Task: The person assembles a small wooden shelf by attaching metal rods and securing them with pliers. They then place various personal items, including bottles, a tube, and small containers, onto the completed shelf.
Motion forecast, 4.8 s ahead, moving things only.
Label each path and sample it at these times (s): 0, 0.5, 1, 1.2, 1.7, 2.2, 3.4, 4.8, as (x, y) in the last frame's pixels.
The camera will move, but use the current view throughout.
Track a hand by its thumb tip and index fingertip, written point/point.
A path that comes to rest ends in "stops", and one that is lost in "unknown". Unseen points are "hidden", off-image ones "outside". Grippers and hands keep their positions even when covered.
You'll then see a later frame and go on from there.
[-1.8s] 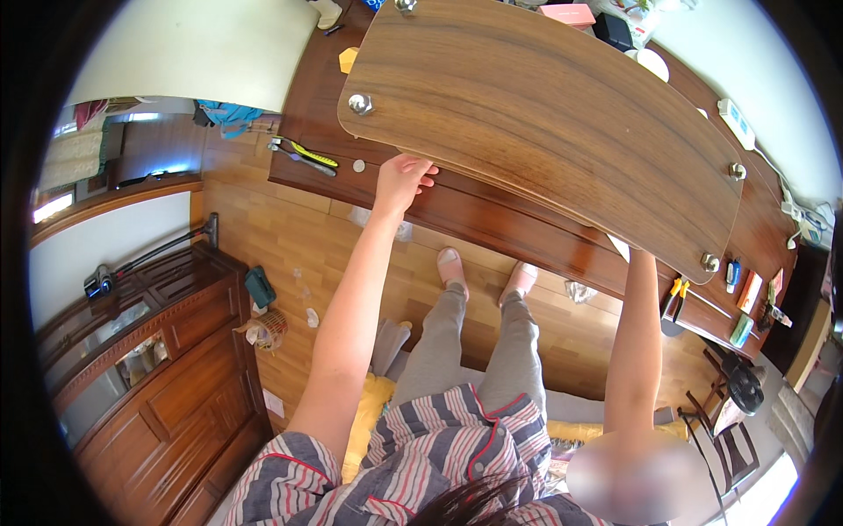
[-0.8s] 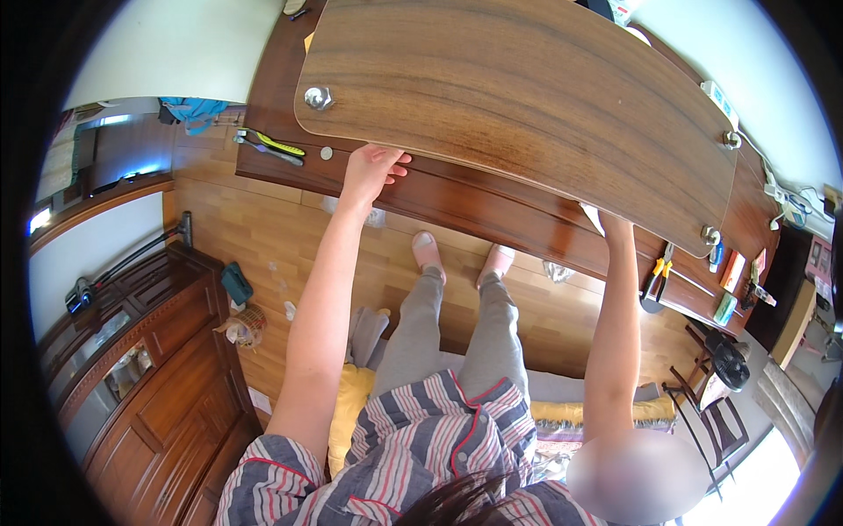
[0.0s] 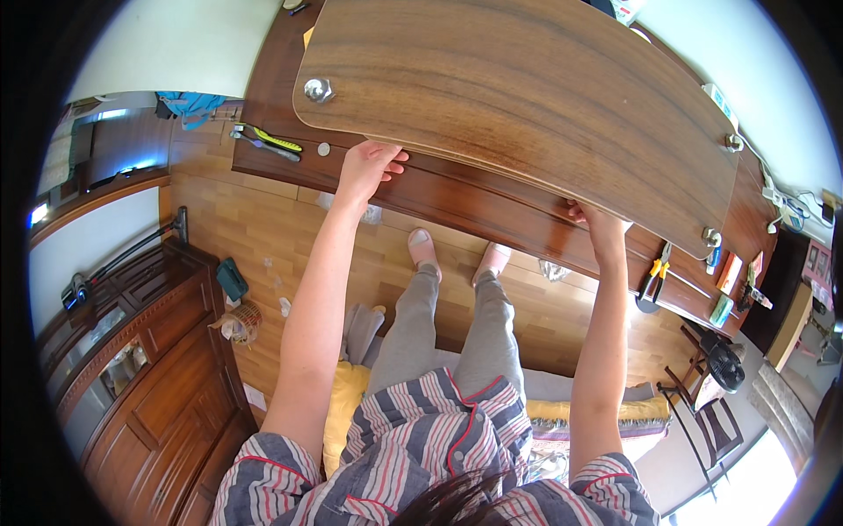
three-tier wooden shelf with metal rods: (527, 103) (527, 102) (525, 101) (526, 102) (513, 96) (447, 92) (482, 78) (509, 96)
left hand: (396, 143)/(397, 149) (395, 144)/(398, 148) (395, 144)/(396, 149) (394, 145)/(395, 150) (564, 218)/(571, 168) (427, 148)/(451, 131) (492, 150)/(512, 132) (379, 108)/(374, 99)
right hand: (581, 198)/(578, 201) (584, 196)/(581, 199) (602, 179)/(601, 180) (588, 197)/(589, 195) (575, 190)/(570, 188) (560, 196)/(546, 185) (594, 192)/(574, 186) (590, 167)/(596, 162)

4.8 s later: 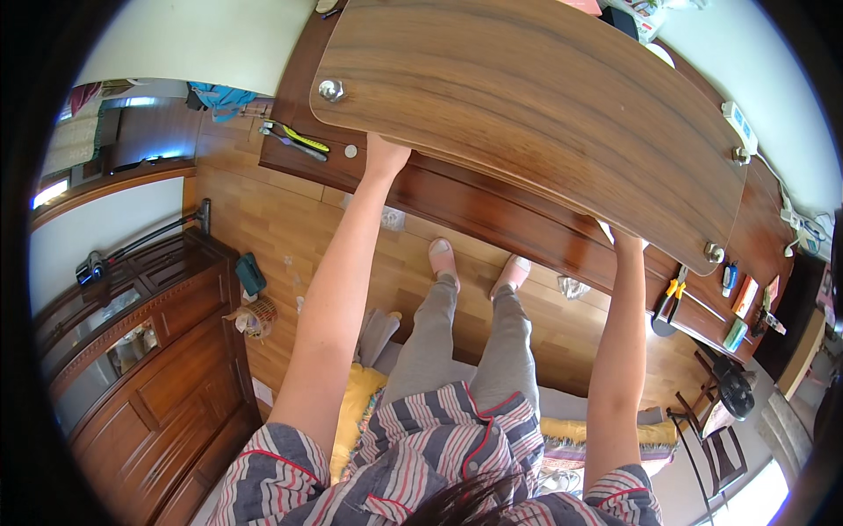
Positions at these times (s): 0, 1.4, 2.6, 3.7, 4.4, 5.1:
three-tier wooden shelf with metal rods: (540, 112) (539, 113) (536, 117) (565, 120) stops
left hand: (412, 116)/(407, 107) (397, 107)/(397, 107) (386, 90)/(379, 98) (546, 220)/(559, 189) unknown
right hand: (617, 186)/(623, 182) (609, 202)/(609, 203) (589, 218)/(593, 221) (590, 213)/(596, 200) (588, 213)/(596, 198) (590, 203)/(600, 197)

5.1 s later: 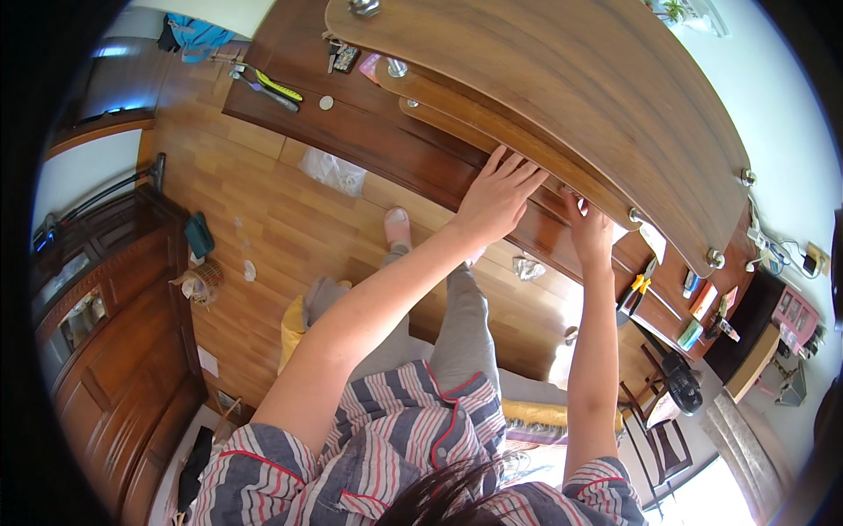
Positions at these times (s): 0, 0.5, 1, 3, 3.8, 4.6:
three-tier wooden shelf with metal rods: (566, 105) (576, 101) (585, 83) (568, 93) (575, 98) (576, 113)
left hand: (525, 202)/(544, 169) (516, 195)/(534, 166) (513, 186)/(531, 163) (420, 104)/(427, 100) (420, 108)/(428, 106) (407, 100)/(407, 96)
right hand: (571, 191)/(582, 186) (602, 154)/(607, 146) (593, 139)/(597, 135) (433, 102)/(434, 91) (462, 59)/(465, 49) (492, 153)/(501, 136)

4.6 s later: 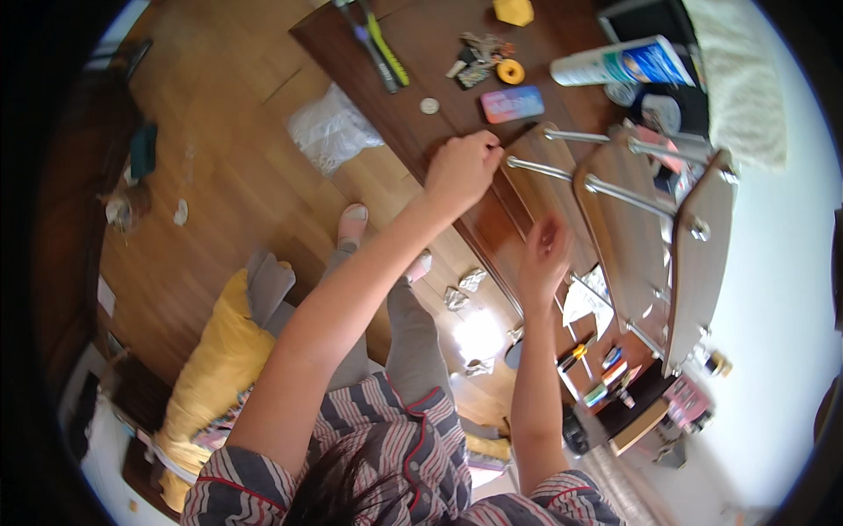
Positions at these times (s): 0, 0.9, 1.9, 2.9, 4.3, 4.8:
three-tier wooden shelf with metal rods: (626, 243) (638, 234) (638, 234) (578, 185) (587, 196) (588, 196)
left hand: (501, 151)/(494, 143) (701, 144)/(678, 142) (707, 144)/(679, 135) (489, 160)/(481, 143) (497, 157)/(501, 145) (501, 160)/(503, 147)
right hand: (537, 229)/(549, 218) (681, 348)/(675, 334) (685, 348)/(675, 334) (557, 276)/(572, 271) stops

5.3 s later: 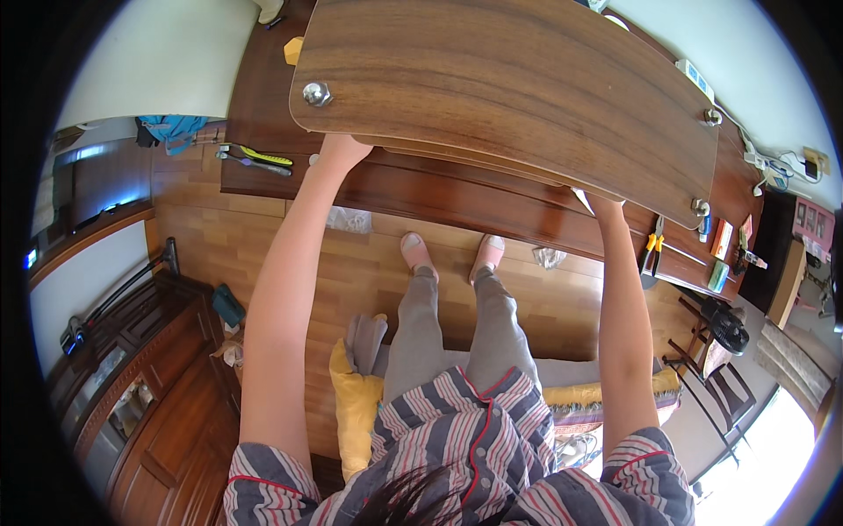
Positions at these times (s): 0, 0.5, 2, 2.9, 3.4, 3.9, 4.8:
three-tier wooden shelf with metal rods: (516, 89) (512, 90) (532, 108) (569, 121) (565, 98) stops
large white bottle: (616, 21) (616, 21) (616, 21) (616, 21) (616, 21) (616, 21) (710, 222)
left hand: (376, 118)/(372, 98) (388, 100)/(383, 80) (291, 75)/(314, 68) (344, 70)/(360, 77) (234, 143)/(277, 127) (408, 255)/(411, 252) (481, 243)/(467, 224)
right hand: (580, 168)/(588, 156) (580, 147)/(588, 138) (706, 173)/(680, 163) (717, 185)/(693, 180) (711, 211)/(687, 201) (652, 157)/(688, 148) (677, 218)/(714, 193)

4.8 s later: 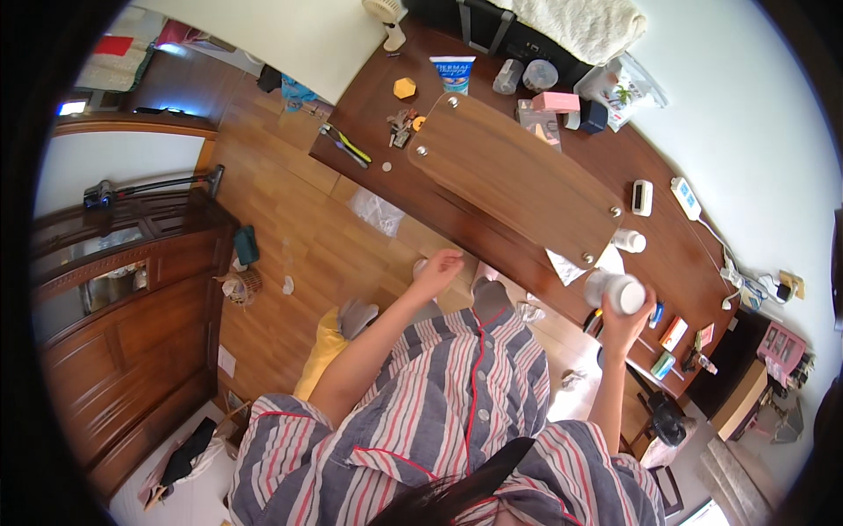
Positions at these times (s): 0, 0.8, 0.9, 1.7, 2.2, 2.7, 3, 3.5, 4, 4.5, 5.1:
three-tier wooden shelf with metal rods: (514, 180) (514, 180) (514, 180) (514, 180) (514, 180) (514, 180) (514, 180) (514, 180) (514, 180) (519, 189) (576, 160)
large white bottle: (614, 292) (477, 213) (480, 210) (485, 215) (425, 241) (474, 129) (459, 145) (466, 122) stops
small white bottle: (628, 241) (628, 241) (628, 241) (628, 241) (628, 241) (628, 241) (621, 241) (654, 216) (543, 164) stops
left hand: (462, 268)/(460, 254) (395, 305)/(392, 277) (395, 307)/(392, 280) (396, 313)/(398, 292) (455, 262)/(440, 193) (486, 165)/(456, 93) (471, 176)/(425, 96) (496, 162)/(434, 91) (392, 152)/(387, 124) (435, 135)/(450, 124) (509, 90)/(517, 85)
right hand: (605, 294)/(645, 284) (484, 203)/(530, 199) (487, 198)/(532, 194) (476, 213)/(514, 200) (450, 297)/(501, 254) (622, 252)/(644, 252) (606, 233)/(632, 224) (627, 205)/(670, 191) (553, 203)/(600, 168) (621, 236)/(613, 229) (661, 207)/(651, 202)

